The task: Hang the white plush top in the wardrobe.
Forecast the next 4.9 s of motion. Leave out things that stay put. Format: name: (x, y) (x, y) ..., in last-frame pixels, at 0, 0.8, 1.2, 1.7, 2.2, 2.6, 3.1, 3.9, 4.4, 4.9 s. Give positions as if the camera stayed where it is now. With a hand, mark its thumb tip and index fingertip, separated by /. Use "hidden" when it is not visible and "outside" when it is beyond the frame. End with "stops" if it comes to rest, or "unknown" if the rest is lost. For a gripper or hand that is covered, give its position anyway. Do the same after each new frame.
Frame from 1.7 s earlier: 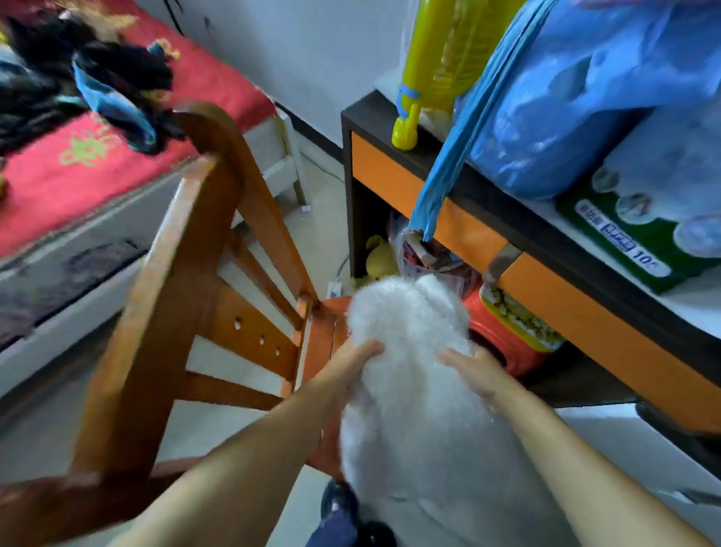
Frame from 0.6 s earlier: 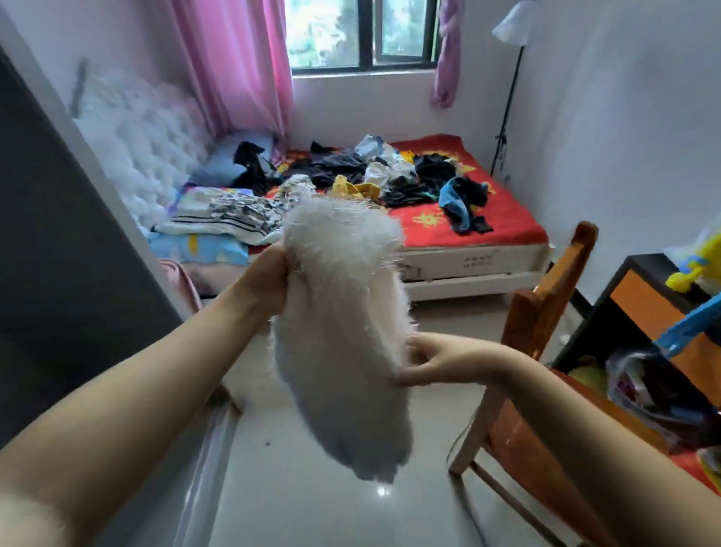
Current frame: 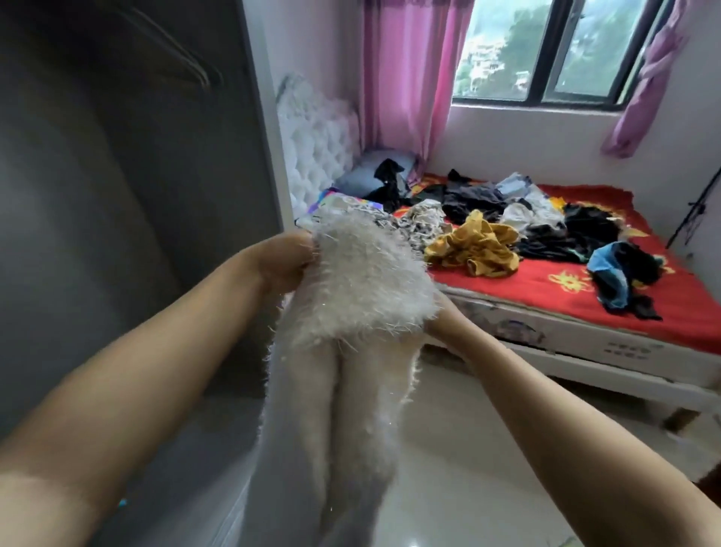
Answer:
white plush top: (344, 383) (343, 295) (238, 261) (147, 219) (153, 195) (156, 240) (125, 314) (171, 263) (206, 275) (204, 262)
pink hanger: hidden (132, 44) (132, 44) (120, 37) (118, 34) (127, 111) (119, 96) (102, 151) (160, 173) (131, 168)
left hand: (345, 274)/(353, 260) (293, 239)/(296, 245) (171, 200)/(181, 190) (126, 139)/(131, 133) (92, 126)/(103, 117) (101, 164)/(112, 159) (87, 218)/(86, 228) outside (36, 213)/(39, 211) (92, 191)/(100, 186)
right hand: (401, 311)/(391, 306) (295, 212)/(293, 209) (219, 198)/(229, 192) (139, 42)/(138, 45) (139, 17)/(133, 8) (116, 82)/(127, 89) (150, 66)/(141, 95) (104, 143)/(135, 171) (162, 177)/(197, 195) (119, 192)/(136, 185)

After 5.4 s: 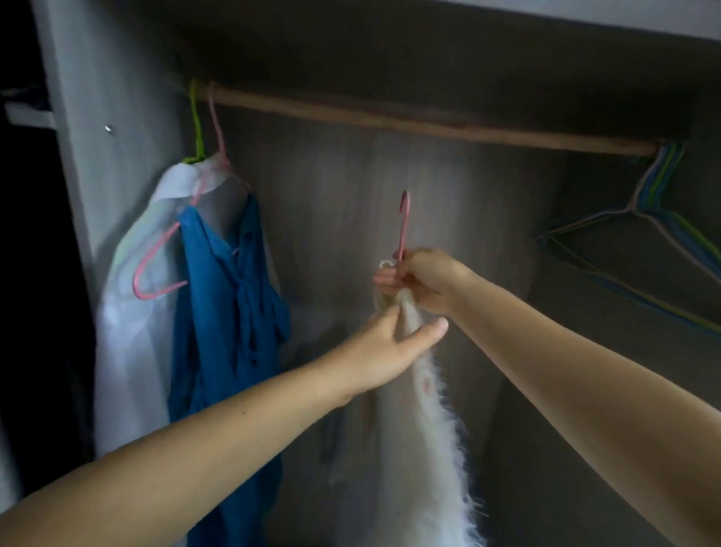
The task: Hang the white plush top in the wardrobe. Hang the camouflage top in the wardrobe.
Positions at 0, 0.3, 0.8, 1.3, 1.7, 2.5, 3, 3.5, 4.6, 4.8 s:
white plush top: (415, 451) (274, 344) (211, 310) (320, 380) stops
pink hanger: (402, 248) (300, 163) (240, 154) stops
left hand: (444, 323)/(432, 298) (288, 246)/(292, 201) (229, 213)/(223, 179) (316, 251)/(322, 230) (563, 417)/(575, 422) unknown
right hand: (396, 280)/(388, 265) (270, 193)/(291, 169) (219, 180)/(224, 192) (329, 230)/(332, 231) (594, 438)/(587, 457) unknown

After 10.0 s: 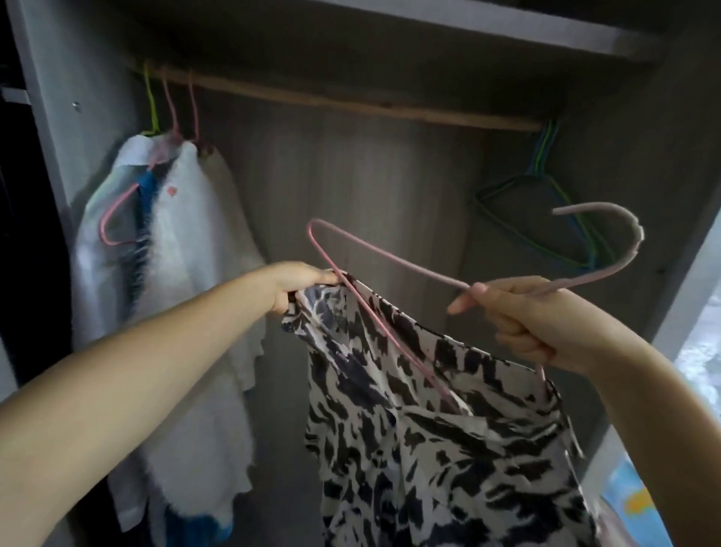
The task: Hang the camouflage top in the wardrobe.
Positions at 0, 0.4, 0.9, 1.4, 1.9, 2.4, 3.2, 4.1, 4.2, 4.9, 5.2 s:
camouflage top: (434, 440) (449, 456) (451, 492) (386, 469) (392, 442) (410, 388) (266, 312) (223, 294) stops
pale pink hanger: (451, 316) (460, 368) (464, 367) (450, 374) (412, 308) (380, 252) (224, 139) (213, 145) stops
left hand: (343, 282)/(337, 288) (345, 304)/(347, 304) (418, 351)/(421, 345) (413, 326)/(407, 337) (368, 282)/(368, 282) (342, 251)/(326, 234) (218, 193)/(217, 148) (338, 350)/(348, 334) (381, 390)/(390, 377) outside outside
right hand: (473, 285)/(449, 311) (467, 355)/(461, 392) (447, 336)/(442, 356) (497, 471)/(502, 472) (526, 314)/(531, 306) (397, 242)/(392, 252) (214, 146)/(210, 157) (397, 327)/(398, 308) (441, 386)/(440, 366) outside outside

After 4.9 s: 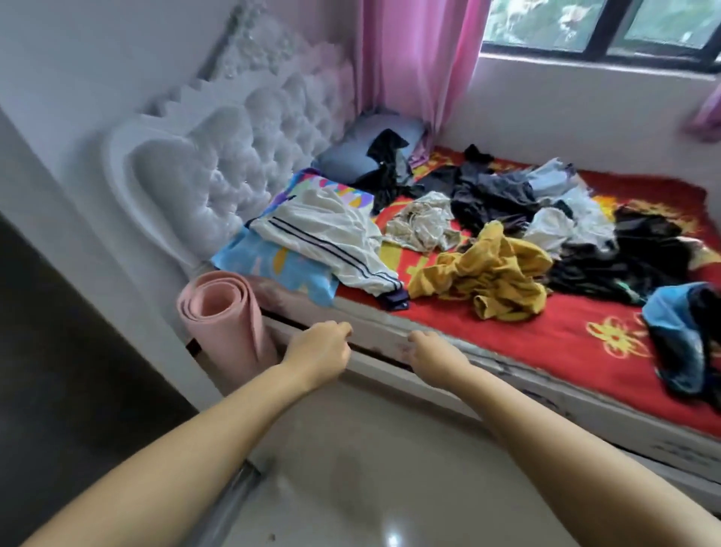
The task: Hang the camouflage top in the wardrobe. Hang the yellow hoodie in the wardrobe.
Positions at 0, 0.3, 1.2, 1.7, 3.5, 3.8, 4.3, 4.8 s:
yellow hoodie: (490, 274) (490, 274) (490, 274) (497, 276) (343, 224) (275, 413) outside outside
left hand: (341, 336)/(348, 328) (436, 308)/(440, 303) (488, 245)/(489, 248) (488, 257)/(475, 246) (318, 200)/(316, 207) (173, 280)/(151, 320) outside outside
right hand: (413, 351)/(410, 338) (494, 327)/(489, 318) (539, 264)/(537, 264) (529, 265)/(545, 262) (348, 55)/(350, 43) (242, 271)/(189, 223) outside unknown

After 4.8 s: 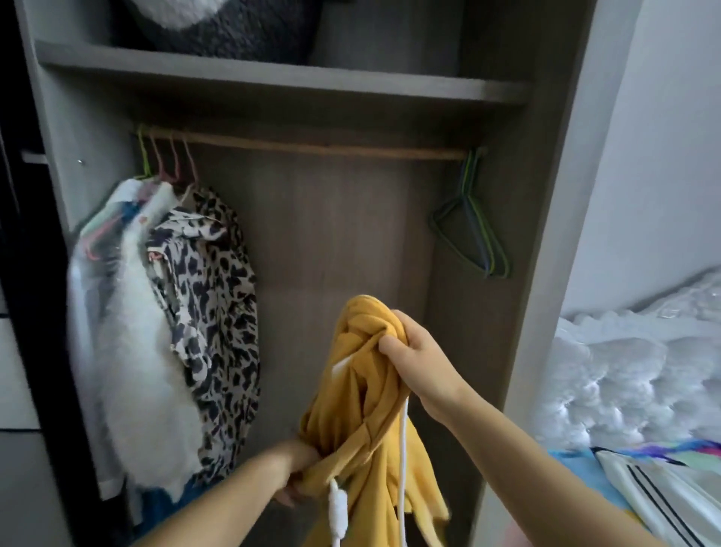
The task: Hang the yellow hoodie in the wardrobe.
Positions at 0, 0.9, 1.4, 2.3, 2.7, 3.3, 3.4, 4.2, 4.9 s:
yellow hoodie: (366, 434) (331, 343) (321, 346) (310, 374) (355, 401) (373, 407) (373, 409) (328, 362) (205, 279)
blue hanger: (462, 228) (456, 218) (449, 204) (342, 312) (365, 329) (390, 355) (380, 349) (339, 274) (206, 156)
left hand: (323, 464)/(327, 482) (331, 306)/(327, 308) (322, 304)/(320, 311) (294, 261)/(295, 269) (276, 311)/(279, 311) (310, 313)/(316, 310) (326, 316)/(337, 304) (347, 307)/(341, 310) (197, 202)/(197, 190)
right hand: (372, 336)/(363, 329) (477, 205)/(480, 202) (453, 209)/(457, 213) (358, 308)/(352, 339) (365, 319)/(378, 350) (388, 348)/(402, 376) (376, 343)/(388, 366) (322, 273)/(313, 268) (194, 172)/(193, 180)

